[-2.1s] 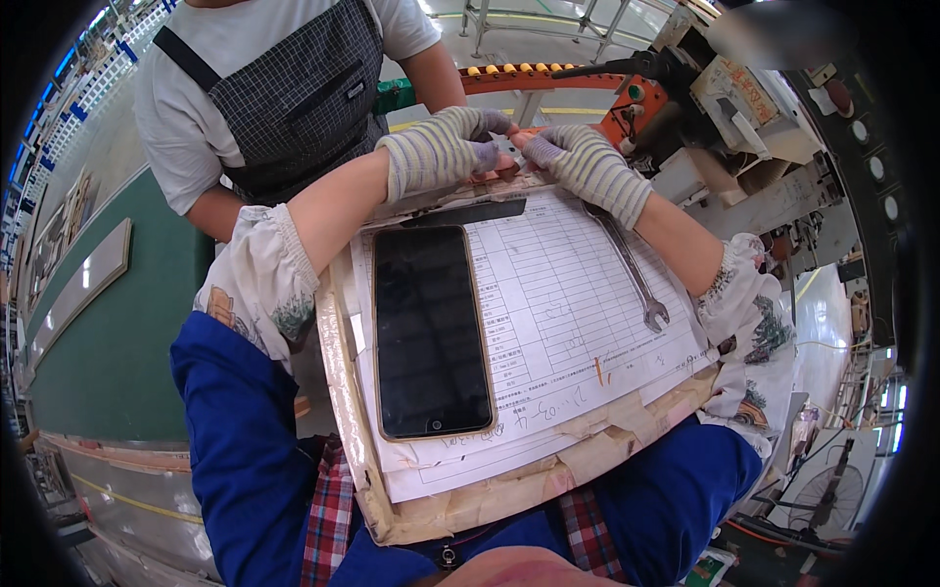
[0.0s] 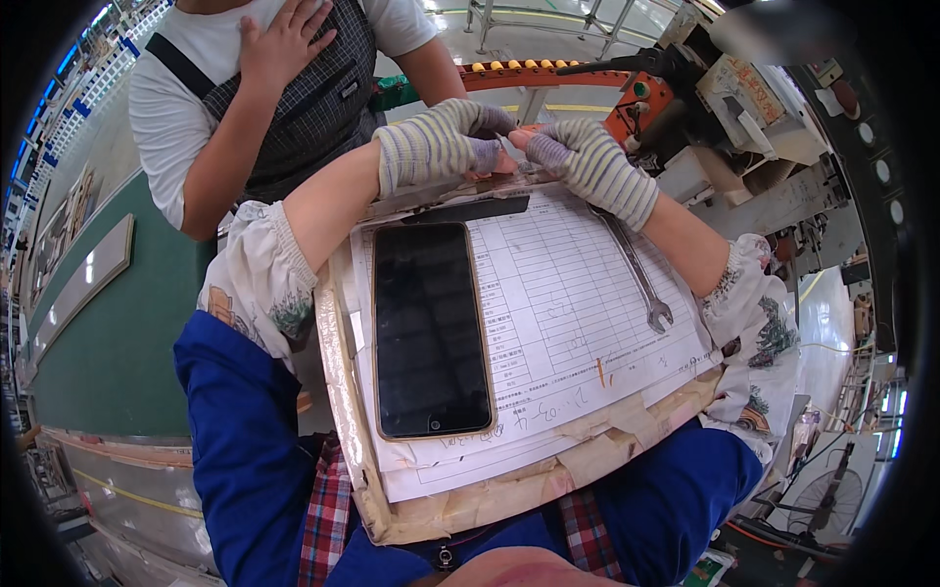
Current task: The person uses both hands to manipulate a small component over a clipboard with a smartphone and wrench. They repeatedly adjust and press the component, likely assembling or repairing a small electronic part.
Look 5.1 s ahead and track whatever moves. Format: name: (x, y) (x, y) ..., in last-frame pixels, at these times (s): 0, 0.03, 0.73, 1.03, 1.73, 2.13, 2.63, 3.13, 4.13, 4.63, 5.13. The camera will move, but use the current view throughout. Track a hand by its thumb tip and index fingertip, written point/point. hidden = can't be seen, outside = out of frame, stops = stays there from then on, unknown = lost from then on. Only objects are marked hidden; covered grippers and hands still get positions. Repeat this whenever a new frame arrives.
small flat brown and grey strip: (513, 151) (513, 151) (507, 156) (506, 159) (512, 172) (516, 168) (507, 151) (540, 192) (532, 155) (535, 172) (534, 166)
left hand: (506, 165)/(512, 145) (510, 164)/(515, 144) (507, 154)/(512, 140) (507, 150)/(514, 143) (501, 136)/(498, 140) (498, 135)/(493, 143) (493, 143)/(494, 149) (490, 143)/(484, 150) (499, 145)/(495, 151) (496, 144)/(492, 150) (503, 134)/(502, 147)
right hand: (517, 153)/(522, 154) (519, 151)/(524, 154) (525, 164)/(523, 159) (520, 160)/(522, 160) (526, 161)/(531, 152) (525, 165)/(535, 147) (522, 165)/(532, 150) (527, 169)/(535, 157) (524, 162)/(538, 151) (526, 161)/(542, 157) (526, 159)/(547, 156)

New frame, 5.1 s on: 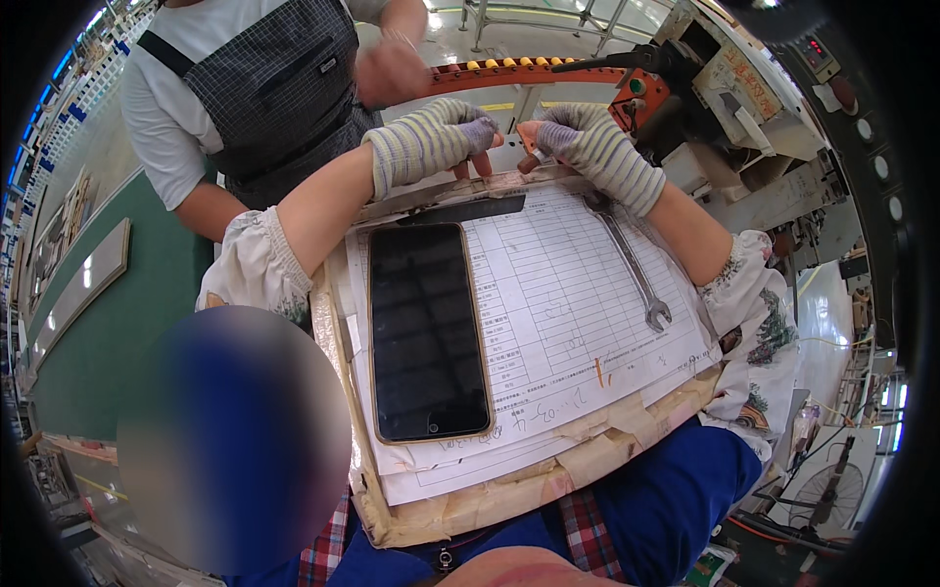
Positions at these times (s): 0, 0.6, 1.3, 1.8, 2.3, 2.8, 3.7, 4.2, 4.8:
small flat brown and grey strip: (529, 163) (525, 168) (523, 168) (500, 166) (494, 180) (508, 171) (535, 158) (528, 163) (510, 167)
right hand: (521, 156)/(542, 153) (519, 161)/(535, 152) (519, 159)/(536, 149) (519, 157)/(525, 149) (520, 170)/(518, 161) (526, 163)/(523, 158) (533, 150)/(534, 142) (528, 157)/(528, 148) (519, 149)/(523, 149)

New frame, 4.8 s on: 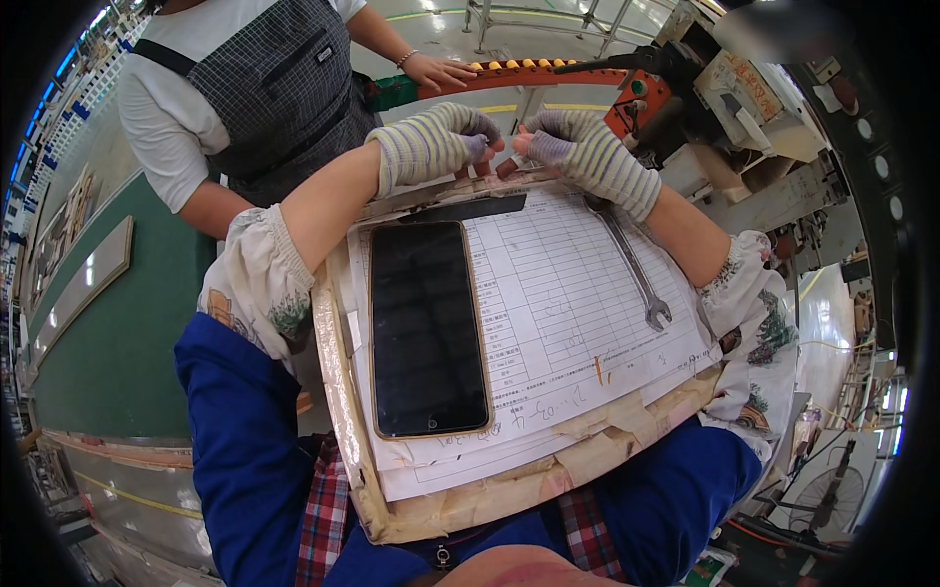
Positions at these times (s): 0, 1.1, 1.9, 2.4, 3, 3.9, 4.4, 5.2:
small flat brown and grey strip: (508, 167) (511, 169) (512, 171) (512, 169) (509, 171) (505, 173) (501, 147) (506, 143)
left hand: (489, 147)/(497, 151) (486, 157)/(491, 155) (487, 166)/(490, 160) (495, 166)/(495, 159) (501, 161)/(499, 162) (498, 161)/(497, 161) (491, 145)/(494, 155) (496, 144)/(503, 136)

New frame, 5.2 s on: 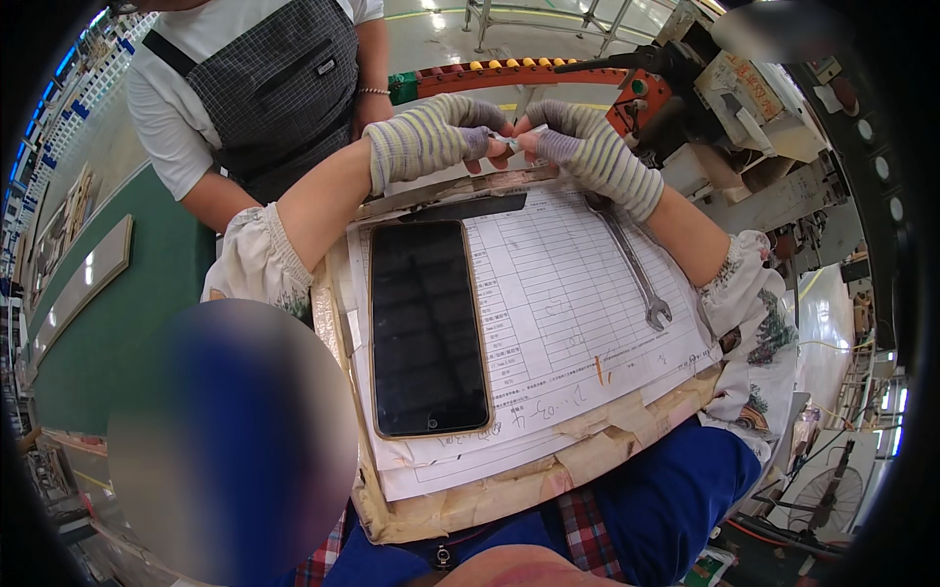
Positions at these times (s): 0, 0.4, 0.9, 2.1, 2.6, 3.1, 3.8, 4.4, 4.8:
small flat brown and grey strip: (510, 142) (525, 126) hidden hidden hidden hidden hidden hidden hidden
left hand: (500, 143)/(507, 136) (504, 140)/(517, 120) (510, 126)/(516, 111) (510, 143)/(523, 137) (515, 152)/(526, 142) (513, 164)/(521, 145) (515, 153)/(523, 146) (513, 160)/(519, 147) (506, 150)/(516, 147)
right hand: (525, 143)/(517, 140) (527, 128)/(532, 138) (540, 127)/(515, 124) (539, 143)/(519, 143) (542, 144)/(527, 150) (537, 150)/(534, 156) (533, 155)/(516, 145) (532, 161)/(516, 145) (529, 164)/(512, 149)

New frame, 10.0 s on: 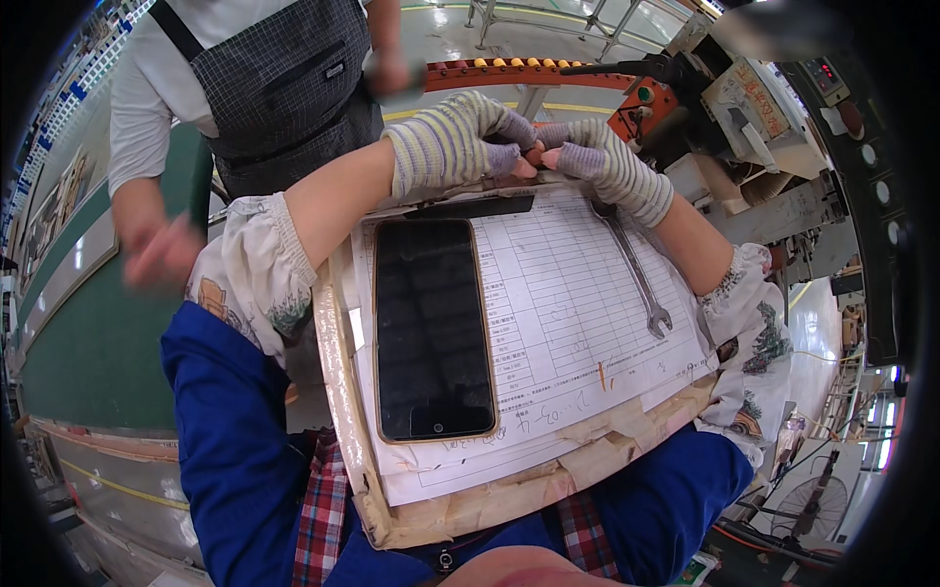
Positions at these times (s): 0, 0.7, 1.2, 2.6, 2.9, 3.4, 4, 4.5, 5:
right hand: (545, 163)/(519, 154) (534, 169)/(515, 151) (532, 166)/(515, 150) (535, 164)/(513, 150) (538, 164)/(540, 172) (542, 166)/(513, 146) stops

